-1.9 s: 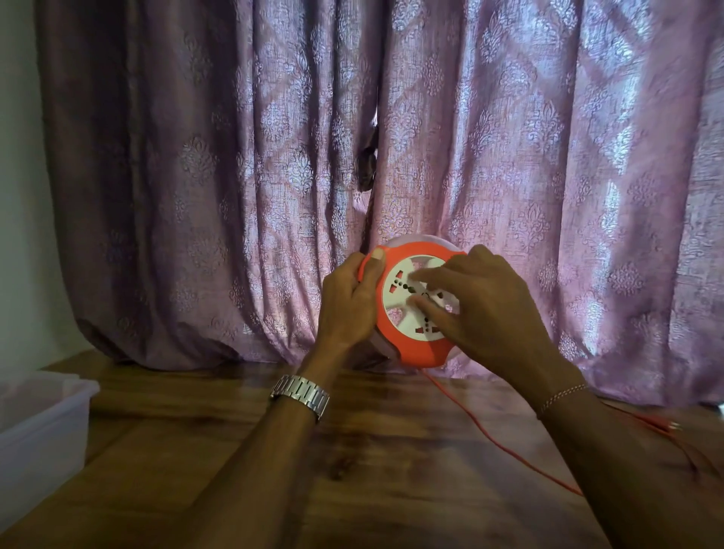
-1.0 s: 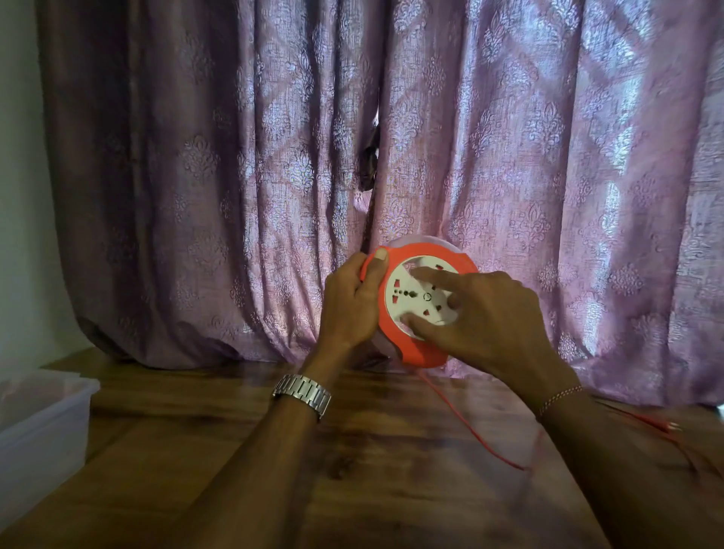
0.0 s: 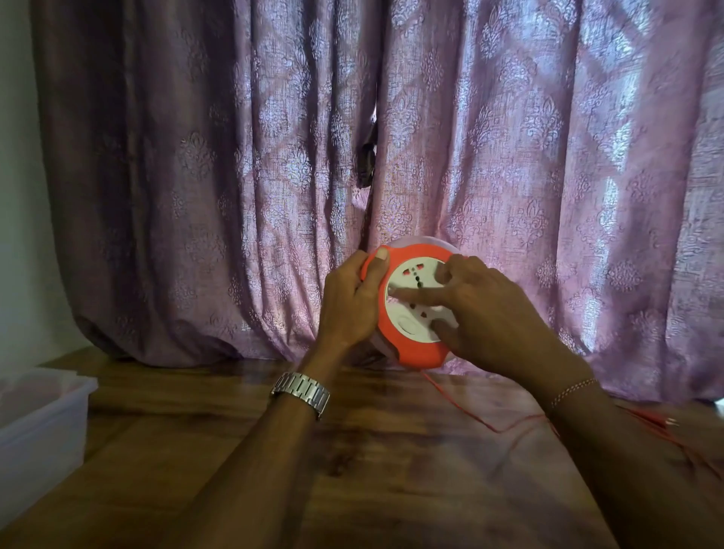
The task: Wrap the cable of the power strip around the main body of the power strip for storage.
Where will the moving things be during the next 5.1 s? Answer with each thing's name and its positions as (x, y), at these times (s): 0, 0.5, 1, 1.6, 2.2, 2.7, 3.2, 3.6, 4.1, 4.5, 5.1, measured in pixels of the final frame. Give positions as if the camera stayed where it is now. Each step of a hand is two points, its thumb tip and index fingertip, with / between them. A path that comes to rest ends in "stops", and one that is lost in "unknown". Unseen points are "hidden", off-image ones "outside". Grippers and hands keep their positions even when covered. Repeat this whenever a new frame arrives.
right hand: (428, 320)/(391, 290) (404, 310)/(409, 258) (433, 307)/(405, 318) (432, 316)/(398, 281) (430, 300)/(410, 298) (430, 311)/(396, 310) (397, 304)/(415, 257) (423, 300)/(411, 286) (432, 308)/(396, 304) (400, 318)/(409, 268) (448, 324)/(401, 321)

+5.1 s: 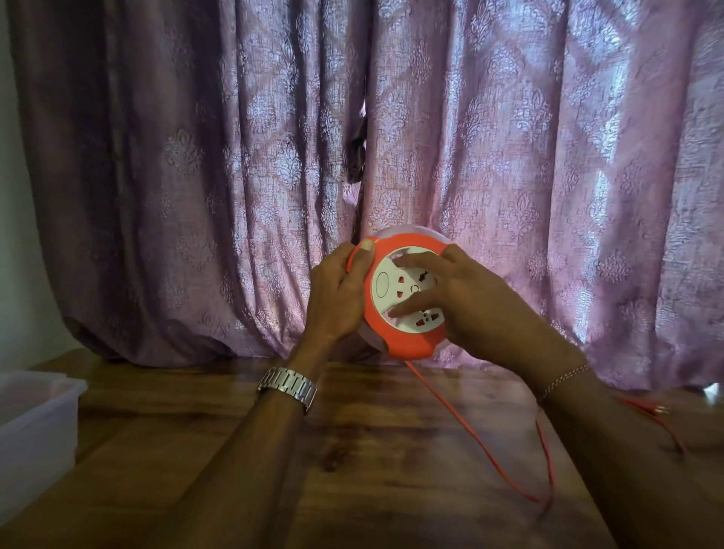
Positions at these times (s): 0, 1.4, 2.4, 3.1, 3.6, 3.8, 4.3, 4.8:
right hand: (439, 317)/(392, 315) (429, 317)/(388, 310) (434, 318)/(395, 317) (393, 311)/(401, 259) (437, 327)/(396, 320) (428, 312)/(389, 307) (393, 313)/(397, 260) (437, 324)/(398, 319)

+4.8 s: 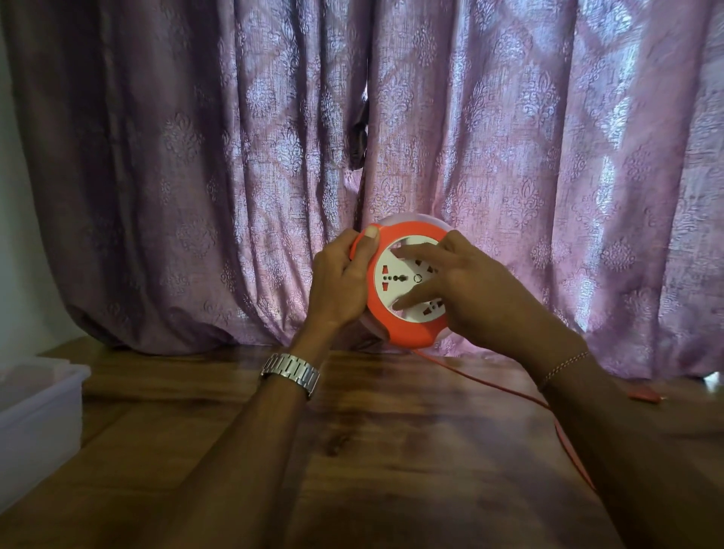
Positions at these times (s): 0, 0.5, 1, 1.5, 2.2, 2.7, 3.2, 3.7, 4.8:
right hand: (439, 311)/(399, 306) (428, 297)/(385, 290) (399, 288)/(407, 249) (432, 305)/(396, 306) (401, 296)/(399, 245) (426, 307)/(403, 307) (420, 296)/(388, 284) (393, 292)/(409, 241) (403, 304)/(397, 252)

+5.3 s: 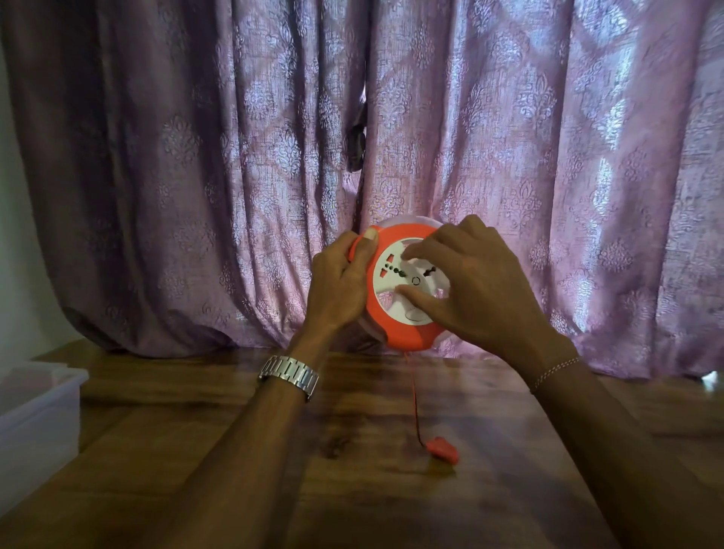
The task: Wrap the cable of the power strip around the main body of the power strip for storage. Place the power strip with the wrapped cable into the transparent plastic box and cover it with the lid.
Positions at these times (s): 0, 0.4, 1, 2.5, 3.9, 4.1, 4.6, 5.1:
round orange and white power strip reel with cable: (413, 281) (410, 284) (414, 285) (414, 286) (335, 280) (284, 281) (205, 292) (267, 278)
transparent plastic box with red latches: (28, 429) (28, 429) (28, 429) (28, 429) (28, 429) (28, 429) outside (64, 487)
left hand: (372, 228)/(365, 266) (371, 229)/(364, 266) (372, 229)/(361, 267) (374, 233)/(366, 268) (246, 233)/(265, 269) (126, 260)/(144, 298) outside (105, 467)/(30, 490)
right hand: (400, 286)/(412, 256) (432, 304)/(386, 296) (413, 308)/(393, 262) (424, 306)/(392, 267) (330, 266)/(342, 265) (259, 271)/(276, 276) (129, 284)/(150, 298) (223, 273)/(234, 284)

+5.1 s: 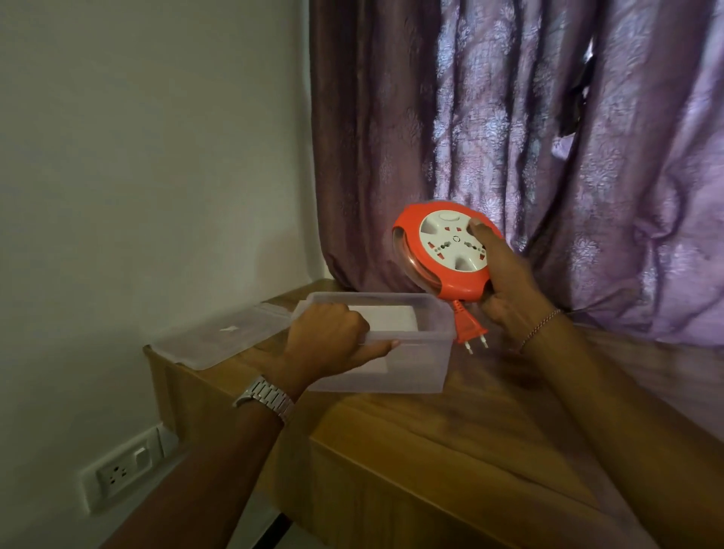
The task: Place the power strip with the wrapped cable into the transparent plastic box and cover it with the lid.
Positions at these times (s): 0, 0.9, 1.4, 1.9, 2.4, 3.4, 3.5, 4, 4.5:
round orange and white power strip reel with cable: (451, 245) (628, 278) (574, 356) (569, 373) stops
transparent plastic box with red latches: (373, 343) (603, 390) (593, 391) (589, 390) (578, 388) stops
transparent plastic lid: (224, 334) (224, 334) (224, 334) (224, 334) (224, 334) (221, 325) (221, 324) (242, 299) (302, 270)
left hand: (393, 337)/(349, 344) (612, 379)/(554, 366) (569, 368)/(534, 368) (565, 369)/(536, 367) (464, 325)/(454, 304) (207, 338)/(174, 343) (208, 338)/(178, 345) (203, 321)/(153, 298) (208, 251)/(244, 261)
right hand: (462, 225)/(459, 237) (645, 241)/(633, 260) (576, 334)/(567, 336) (564, 342)/(588, 363) (482, 289)/(506, 288) (262, 312)/(273, 298) (258, 315)/(265, 302) (300, 261)/(314, 282) (390, 222)/(364, 244)

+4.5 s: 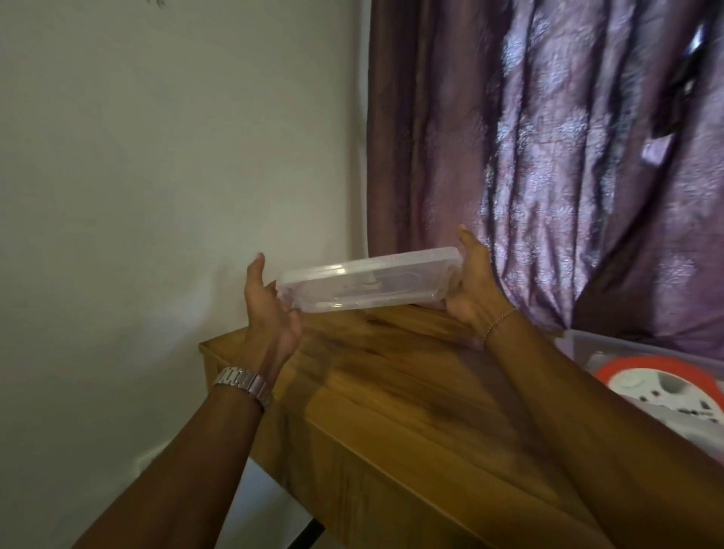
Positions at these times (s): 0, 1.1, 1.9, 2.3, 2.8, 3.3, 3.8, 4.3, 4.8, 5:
round orange and white power strip reel with cable: (665, 403) (665, 403) (665, 403) (665, 403) (665, 403) (665, 403) (665, 403) (665, 403) (501, 370) (427, 354)
transparent plastic box with red latches: (650, 387) (650, 387) (650, 387) (650, 387) (650, 387) (650, 387) (650, 387) (678, 440) (514, 389) (440, 370)
transparent plastic lid: (370, 281) outside outside outside outside outside outside outside (546, 352) (449, 334)
left hand: (268, 255)/(299, 266) (580, 326)/(565, 326) (572, 343)/(572, 347) (568, 340)/(562, 351) (572, 343)/(573, 358) (577, 351)/(572, 363) (576, 340)/(540, 351) (567, 341)/(549, 351) (439, 325)/(426, 341) (371, 322)/(359, 347)
right hand: (454, 230)/(422, 253) outside outside outside outside outside outside outside (608, 336)/(611, 347) (509, 308)/(503, 308)

